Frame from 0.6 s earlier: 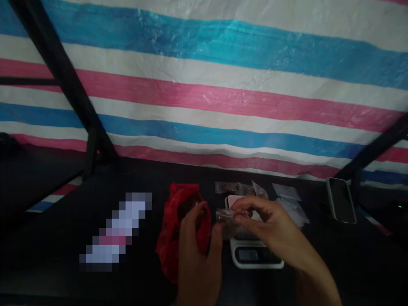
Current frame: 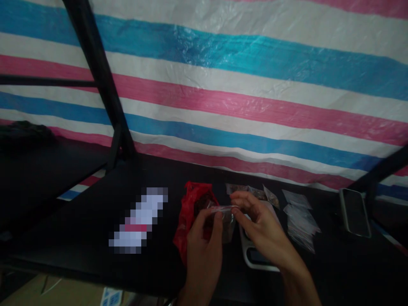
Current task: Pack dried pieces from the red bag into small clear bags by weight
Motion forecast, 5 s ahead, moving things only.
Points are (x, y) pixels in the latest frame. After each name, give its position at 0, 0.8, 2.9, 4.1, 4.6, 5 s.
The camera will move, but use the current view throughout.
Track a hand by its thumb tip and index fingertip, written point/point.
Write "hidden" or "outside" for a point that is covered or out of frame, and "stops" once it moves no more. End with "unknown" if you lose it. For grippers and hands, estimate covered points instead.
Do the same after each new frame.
small clear bag of dried pieces: (225, 221) (226, 219) (227, 185) stops
small clear zip bag: hidden hidden (298, 211) (217, 201) (205, 203) (197, 204)
red plastic bag of dried pieces: (193, 217) (193, 217) (193, 217) (193, 217) (202, 220) (199, 218)
right hand: (230, 206)/(228, 197) (221, 209)/(221, 192) (314, 209)/(308, 207) (233, 202)/(226, 189) (225, 226)/(210, 235) (214, 201)/(216, 196)

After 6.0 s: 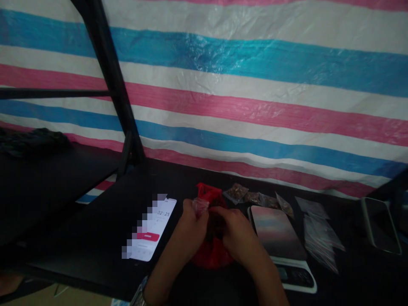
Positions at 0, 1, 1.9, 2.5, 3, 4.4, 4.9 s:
small clear zip bag: (200, 207) (200, 211) (217, 216) (224, 213) (225, 216) (175, 201) (198, 212)
red plastic bag of dried pieces: (212, 228) (220, 228) (222, 230) (222, 230) (222, 230) (222, 230) (216, 231)
small clear scoop cup: (222, 220) (224, 225) (228, 213) (234, 210) (234, 211) (231, 218) (227, 219)
left hand: (202, 209)/(199, 208) (209, 217)/(203, 203) (210, 215)/(220, 198) (223, 223)/(227, 200) (227, 224)/(229, 197) (193, 193)/(180, 184) (209, 212)/(205, 206)
right hand: (226, 230)/(206, 214) (234, 241)/(210, 222) (230, 219)/(225, 191) (238, 219)/(223, 194) (238, 215)/(220, 199) (240, 221)/(226, 211) (235, 225)/(222, 215)

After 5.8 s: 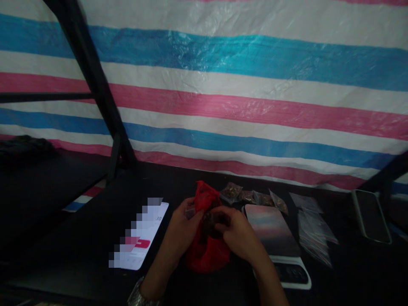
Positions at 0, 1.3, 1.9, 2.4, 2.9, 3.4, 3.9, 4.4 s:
small clear zip bag: (190, 212) (211, 218) (200, 207) (196, 205) (197, 205) (189, 202) (182, 202) (184, 204)
red plastic bag of dried pieces: (208, 229) (210, 231) (210, 231) (210, 228) (210, 236) (209, 227) (209, 226) (205, 221)
small clear scoop cup: (219, 221) hidden (227, 200) (225, 212) (223, 223) (228, 203) (230, 203) (223, 203)
left hand: (204, 206)/(202, 199) (216, 223)/(214, 191) (205, 206)/(202, 191) (203, 210)/(199, 190) (210, 213)/(201, 187) (206, 202)/(198, 185) (200, 200)/(192, 186) (199, 198)/(194, 188)
right hand: (218, 226)/(206, 214) (224, 224)/(195, 215) (230, 207)/(224, 195) (231, 218)/(224, 207) (233, 228)/(216, 221) (229, 211)/(222, 196) (232, 208)/(224, 194) (224, 210)/(215, 196)

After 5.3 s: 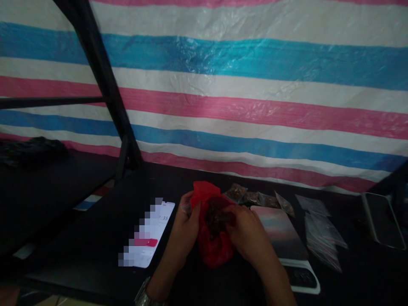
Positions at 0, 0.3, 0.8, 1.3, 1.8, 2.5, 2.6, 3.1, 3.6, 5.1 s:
small clear zip bag: (187, 207) (188, 207) (190, 204) (187, 204) (181, 200) (212, 213) (215, 215) (211, 209) (203, 201) (295, 241)
small clear scoop cup: (225, 218) (222, 219) (220, 221) (214, 214) (216, 206) (222, 209) (222, 209) (220, 200) hidden hidden
left hand: (202, 198)/(197, 191) (203, 198)/(199, 193) (205, 199)/(200, 193) (202, 198)/(196, 190) (195, 202)/(182, 185) (221, 221)/(215, 194) (222, 223)/(217, 194) (223, 216)/(214, 190) (199, 201)/(195, 183) outside
right hand: (231, 224)/(219, 213) (230, 225)/(218, 213) (220, 228)/(208, 212) (215, 223)/(206, 209) (220, 215)/(215, 202) (232, 214)/(212, 200) (234, 217)/(208, 202) (232, 206)/(215, 192) (210, 209)/(206, 205) (346, 241)/(327, 233)

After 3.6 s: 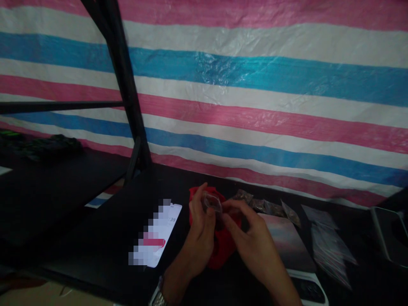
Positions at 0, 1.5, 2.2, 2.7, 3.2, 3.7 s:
small clear zip bag: (212, 205) (305, 249) (305, 249) (305, 249) (300, 257) (299, 252)
left hand: (210, 204)/(205, 187) outside (273, 263)/(266, 243) (267, 263)/(259, 243) (267, 275)/(271, 262) (251, 255)/(251, 237)
right hand: (220, 213)/(216, 209) (355, 254)/(334, 246) (327, 239)/(304, 238) (331, 244)/(307, 244) (301, 231)/(296, 241) (299, 228)/(291, 234)

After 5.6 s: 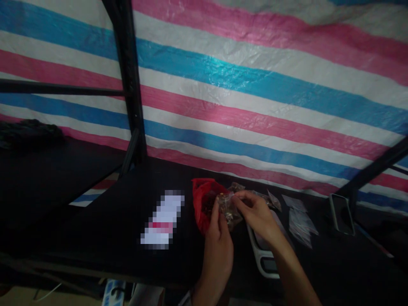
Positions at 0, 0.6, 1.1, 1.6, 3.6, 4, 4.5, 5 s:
small clear zip bag: (229, 209) (272, 225) (275, 228) (275, 228) (222, 204) (252, 207) (270, 230) (270, 230)
left hand: (224, 210)/(219, 197) (243, 219)/(244, 200) (248, 225)/(248, 214) (249, 226)/(251, 215) unknown
right hand: (231, 196)/(228, 201) (282, 211)/(274, 218) (293, 216)/(284, 219) (287, 211)/(280, 213) (223, 190)/(222, 185) (265, 204)/(266, 198) (289, 216)/(285, 215) (292, 215)/(285, 217)

